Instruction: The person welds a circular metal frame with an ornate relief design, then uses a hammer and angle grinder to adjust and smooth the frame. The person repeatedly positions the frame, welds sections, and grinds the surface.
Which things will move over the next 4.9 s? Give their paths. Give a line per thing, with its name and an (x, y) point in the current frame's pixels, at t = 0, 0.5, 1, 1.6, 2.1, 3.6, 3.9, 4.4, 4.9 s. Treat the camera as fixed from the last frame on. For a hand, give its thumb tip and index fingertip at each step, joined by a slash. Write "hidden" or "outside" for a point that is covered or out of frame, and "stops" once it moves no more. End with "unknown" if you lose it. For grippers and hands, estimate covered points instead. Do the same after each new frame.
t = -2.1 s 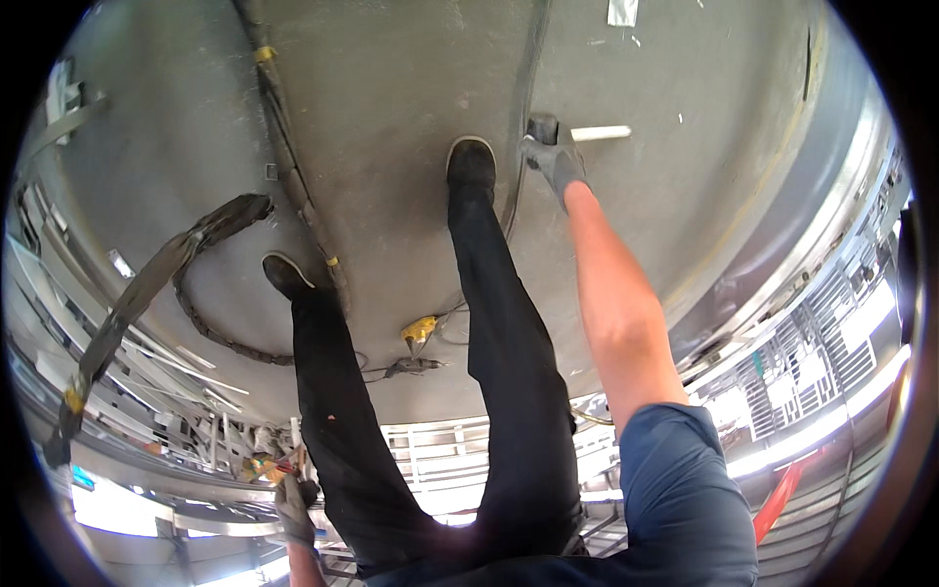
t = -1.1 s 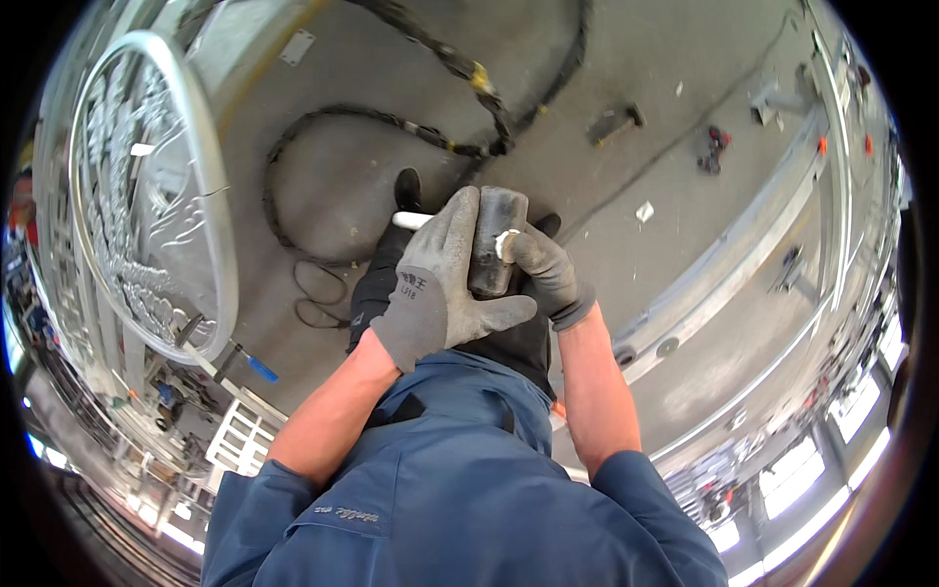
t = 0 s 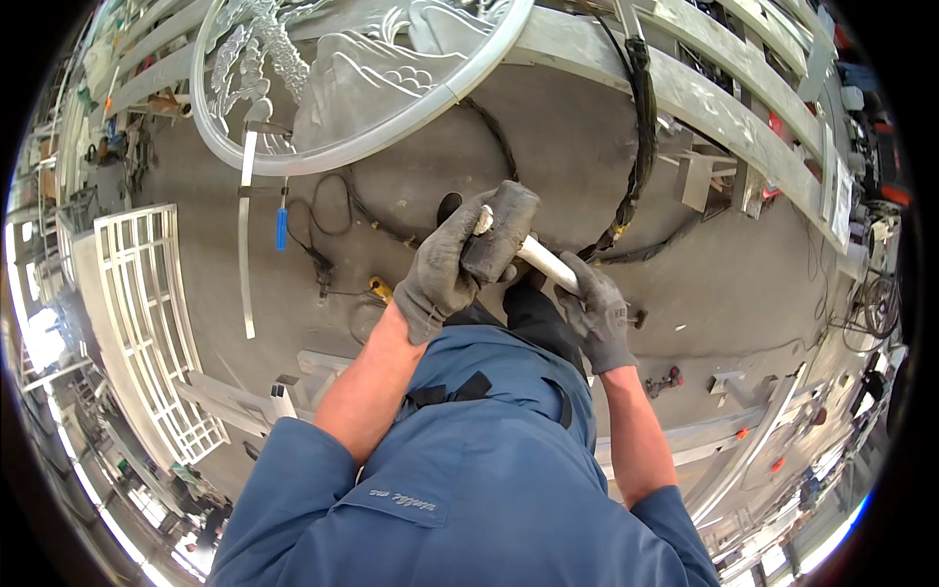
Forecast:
rubber mallet with white handle: (519, 245) (497, 192) (538, 140) (593, 106) (547, 127) (579, 163) (521, 181) (503, 158) (722, 33)
circular metal frame with ornate relief: (352, 44) (352, 44) (365, 44) (355, 51) (360, 49) (364, 46) (382, 35) stops
left hand: (473, 200)/(509, 197) (369, 171)/(400, 167) (422, 109)/(427, 105) (432, 111)/(434, 105) (434, 115)/(435, 111) (427, 124)/(435, 118) (416, 119)/(424, 117) (424, 120)/(433, 117) (422, 117)/(422, 114)
right hand: (566, 294)/(571, 257) (503, 233)/(514, 234) (520, 186)/(531, 189) (504, 166)/(509, 153) (516, 180)/(522, 189) (582, 171)/(585, 167) (564, 138)/(559, 133) (545, 138)/(548, 137) (702, 64)/(705, 57)

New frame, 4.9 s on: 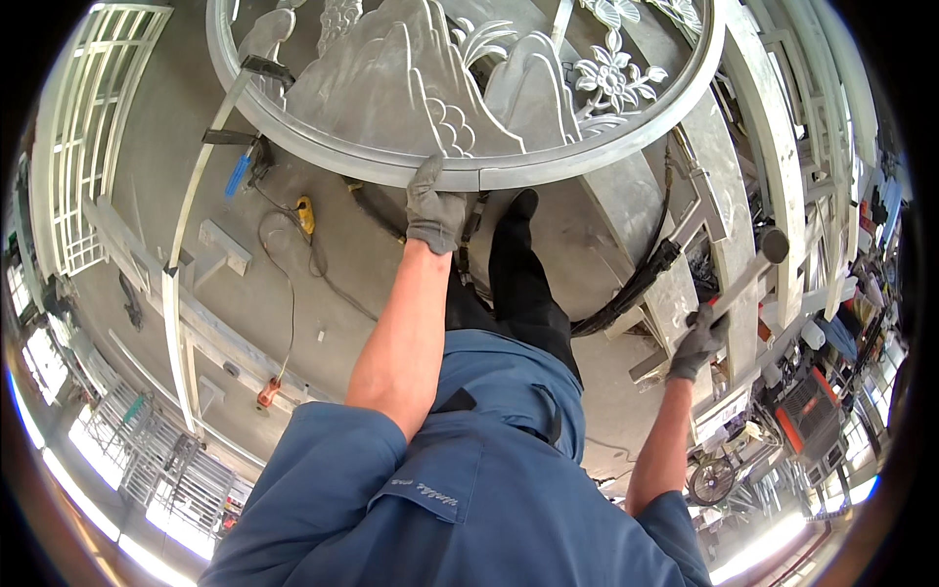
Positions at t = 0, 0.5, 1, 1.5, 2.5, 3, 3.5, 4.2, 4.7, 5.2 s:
rubber mallet with white handle: (750, 273) (730, 273) (723, 274) (729, 259) (723, 268) stops
circular metal frame with ornate relief: (461, 29) (467, 25) (460, 15) (448, 40) (467, 34) (458, 24) (458, 34) (454, 78) (462, 77) (454, 61)
left hand: (434, 158)/(439, 150) (431, 164)/(439, 157) (431, 170)/(440, 157) (444, 174)/(450, 163) (428, 143)/(425, 134) (442, 136)/(436, 127) (425, 166)/(434, 155) (452, 191)/(459, 184) (455, 176)/(460, 168) (449, 179)/(457, 170)
right hand: (703, 303)/(713, 296) (697, 283)/(705, 280) (703, 287)/(711, 289) (683, 288)/(699, 281) (654, 333)/(659, 316) (530, 363)/(535, 348) (543, 240)/(533, 233) (556, 194)/(540, 201) (573, 180)/(546, 192) (566, 179)/(545, 174)

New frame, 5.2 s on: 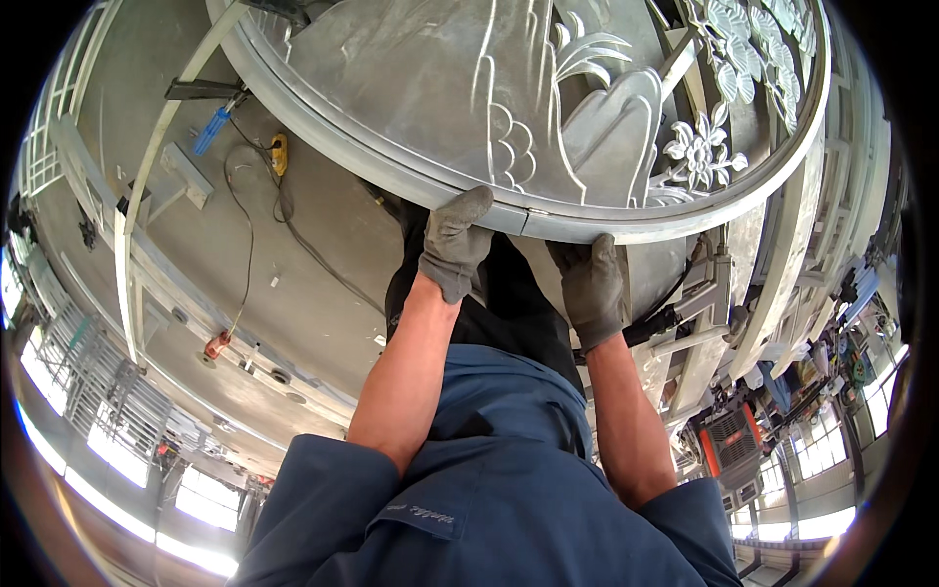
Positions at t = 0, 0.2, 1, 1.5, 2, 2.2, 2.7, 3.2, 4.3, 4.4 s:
circular metal frame with ornate relief: (521, 44) (522, 42) (499, 44) (533, 44) (549, 59) (544, 59) (582, 38) (631, 114) stops
left hand: (478, 193)/(490, 183) (475, 192)/(489, 185) (479, 199)/(493, 190) (442, 189)/(455, 171) (435, 184)/(456, 173) (443, 185)/(465, 172) (427, 159)/(444, 147) (414, 89)/(425, 119) (398, 287)/(379, 249) (395, 292)/(377, 254)
right hand: (609, 234)/(583, 211) (611, 237)/(583, 215) (506, 225)/(502, 211) (499, 233)/(502, 217) (485, 232)/(487, 221) (494, 229)/(496, 216) (558, 324)/(568, 294) (366, 411)/(362, 402) (216, 332)/(213, 324) (215, 332)/(212, 324)

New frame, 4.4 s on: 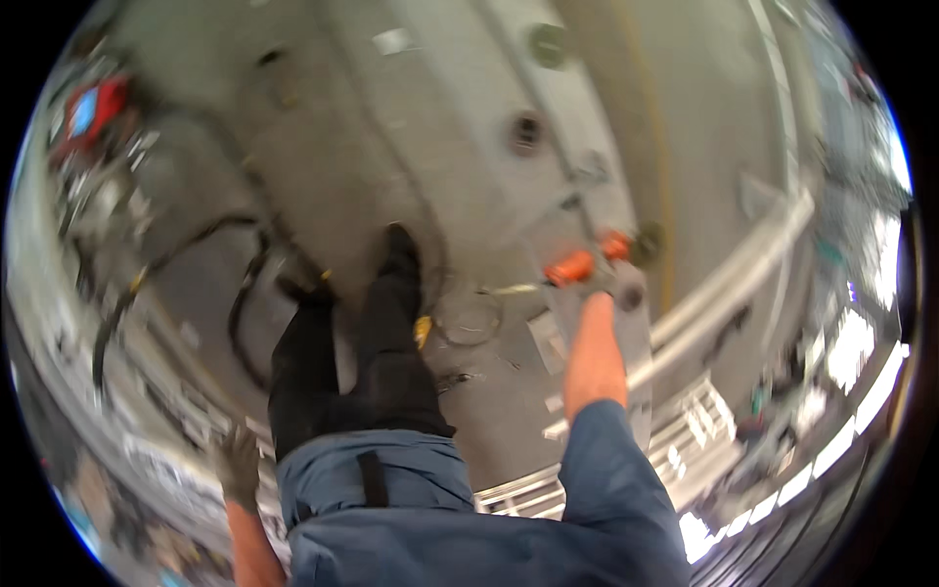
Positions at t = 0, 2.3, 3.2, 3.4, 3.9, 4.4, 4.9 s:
orange angle grinder: (593, 258) (137, 442) (149, 430) (151, 433) (152, 424) (153, 418) (154, 413)
circular metal frame with ornate relief: (178, 478) (178, 478) (211, 490) (215, 483) (217, 472) stops
left hand: (213, 435)/(236, 423) (231, 420)/(225, 420) (218, 457)/(214, 450) (210, 442)/(213, 439) (210, 422)/(214, 430) stops
right hand: (605, 250)/(605, 254) (143, 434)/(143, 426) (157, 429)/(156, 421) (159, 432)/(158, 425) (159, 423)/(157, 417) (159, 417)/(158, 411) (161, 414)/(160, 405)

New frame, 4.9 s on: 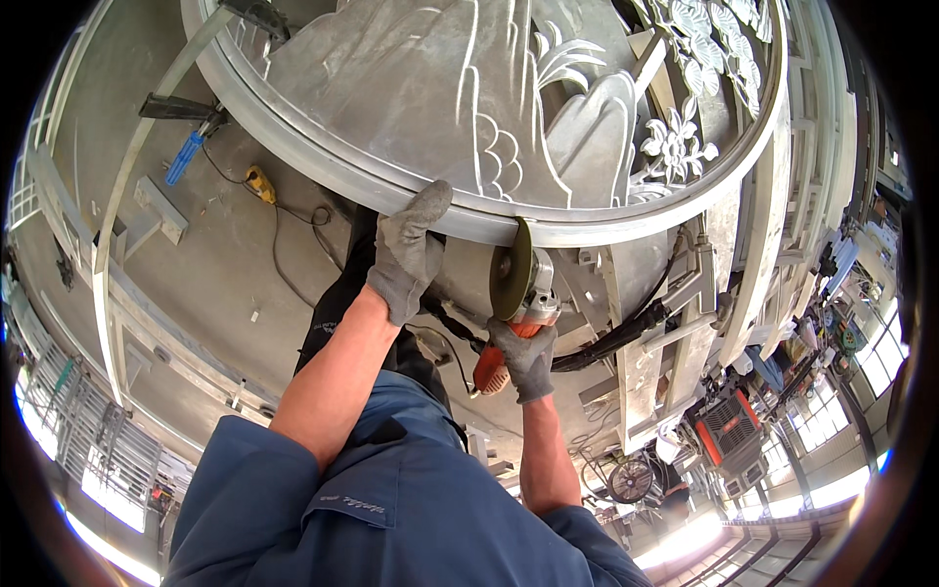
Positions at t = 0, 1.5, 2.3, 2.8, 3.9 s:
orange angle grinder: (518, 316) (517, 302) (511, 300) (507, 294) (516, 352)
circular metal frame with ornate relief: (491, 44) (492, 46) (495, 47) (495, 47) (556, 61)
left hand: (434, 216)/(438, 189) (436, 211)/(439, 187) (422, 202)/(430, 181) (431, 204)/(433, 191) (412, 166)/(421, 153)
right hand: (495, 322)/(508, 305) (496, 307)/(504, 299) (488, 301)/(502, 284) (486, 287)/(500, 273) (500, 356)/(506, 348)

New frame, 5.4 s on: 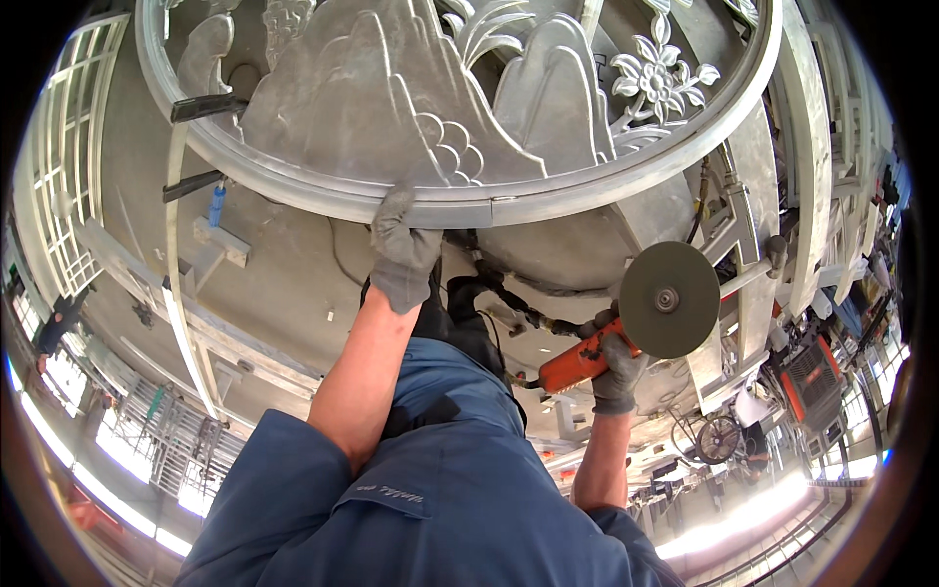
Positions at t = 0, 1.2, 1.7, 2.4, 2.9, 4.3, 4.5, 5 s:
orange angle grinder: (619, 338) (606, 346) (564, 410) (424, 507) (387, 478) (385, 441) hidden hidden
circular metal frame with ornate relief: (455, 32) (401, 9) (622, 206) (622, 206) (622, 206) (622, 206) (622, 206) outside
left hand: (415, 194)/(424, 180) (425, 204)/(443, 189) (492, 438)/(511, 394) (402, 472)/(423, 460) (355, 445)/(375, 434) (313, 240)/(318, 222) (262, 145)/(307, 142) (296, 138)/(320, 126)
right hand: (605, 338)/(622, 302) (582, 357)/(603, 317) (567, 435)/(588, 396) (428, 487)/(433, 480) (390, 453)/(386, 439) (425, 392)/(426, 388) (473, 386)/(470, 380) (529, 292)/(534, 273)

